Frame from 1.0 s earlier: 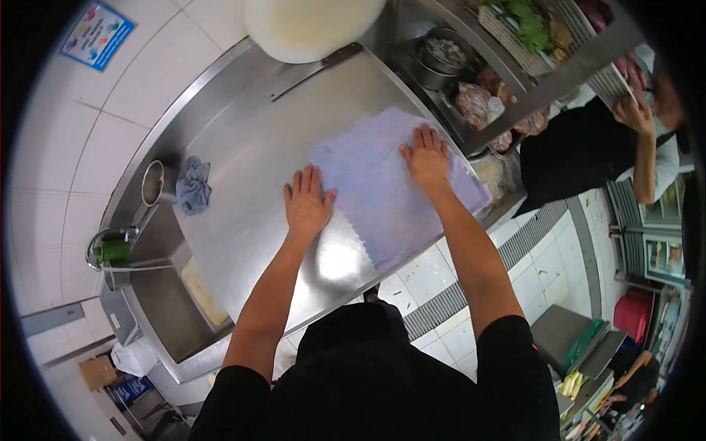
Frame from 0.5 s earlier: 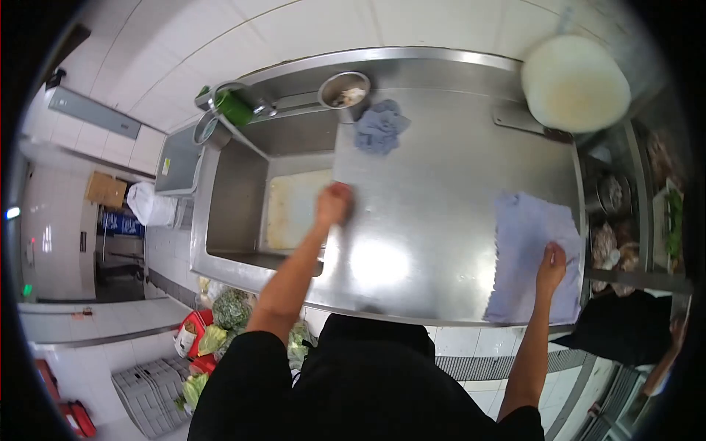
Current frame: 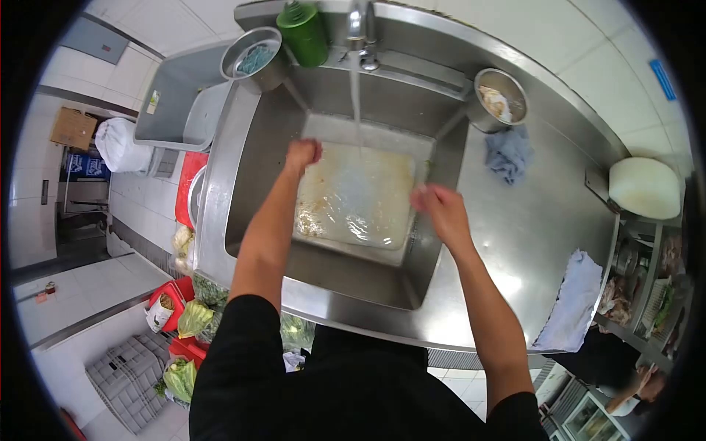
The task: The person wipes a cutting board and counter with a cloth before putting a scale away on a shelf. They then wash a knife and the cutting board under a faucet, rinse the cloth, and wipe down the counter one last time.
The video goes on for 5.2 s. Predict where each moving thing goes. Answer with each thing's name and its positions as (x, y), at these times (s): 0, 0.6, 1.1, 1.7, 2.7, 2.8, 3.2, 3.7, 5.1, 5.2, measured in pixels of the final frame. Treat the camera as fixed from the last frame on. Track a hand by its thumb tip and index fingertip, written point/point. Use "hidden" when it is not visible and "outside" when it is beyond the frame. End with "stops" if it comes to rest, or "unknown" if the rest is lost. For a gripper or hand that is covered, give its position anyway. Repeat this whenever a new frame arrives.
rectangular white cutting board: (355, 195) (357, 194) (354, 174) (355, 167) (268, 166) (267, 173) (313, 172) (397, 163) (369, 215) (360, 221)
left hand: (315, 140)/(319, 147) (305, 176)/(310, 190) (328, 146)/(328, 157) (341, 152)/(353, 135) (205, 184)/(217, 174) (199, 187)/(212, 176) (241, 158)/(253, 159) (362, 131)/(348, 123) (296, 187)/(300, 198) (287, 197)/(295, 207)
right hand: (424, 189)/(419, 195) (316, 100)/(313, 112) (322, 81)/(324, 92) (320, 98)/(328, 109) (348, 124)/(361, 127) (351, 135)/(358, 139) (399, 149)/(400, 145) (423, 150)/(438, 138) (448, 199)/(441, 202) (443, 205)/(436, 207)

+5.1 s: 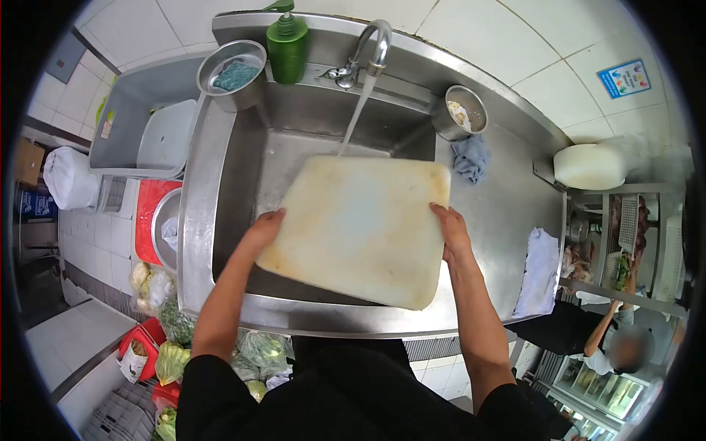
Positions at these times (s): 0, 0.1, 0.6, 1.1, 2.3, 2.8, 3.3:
rectangular white cutting board: (359, 226) (353, 233) (348, 248) (484, 270) (544, 274) (539, 270) (539, 270)
left hand: (278, 207)/(279, 219) (276, 219)/(280, 228) (246, 250)/(251, 252) (450, 288)/(440, 278) (494, 257)/(488, 259) (315, 88)/(317, 93) (312, 89)/(310, 86)
right hand: (435, 203)/(426, 206) (432, 208)/(423, 210) (444, 237)/(430, 235) (538, 296)/(534, 292) (560, 285)/(569, 281) (538, 339)/(543, 338) (531, 319)/(537, 312)

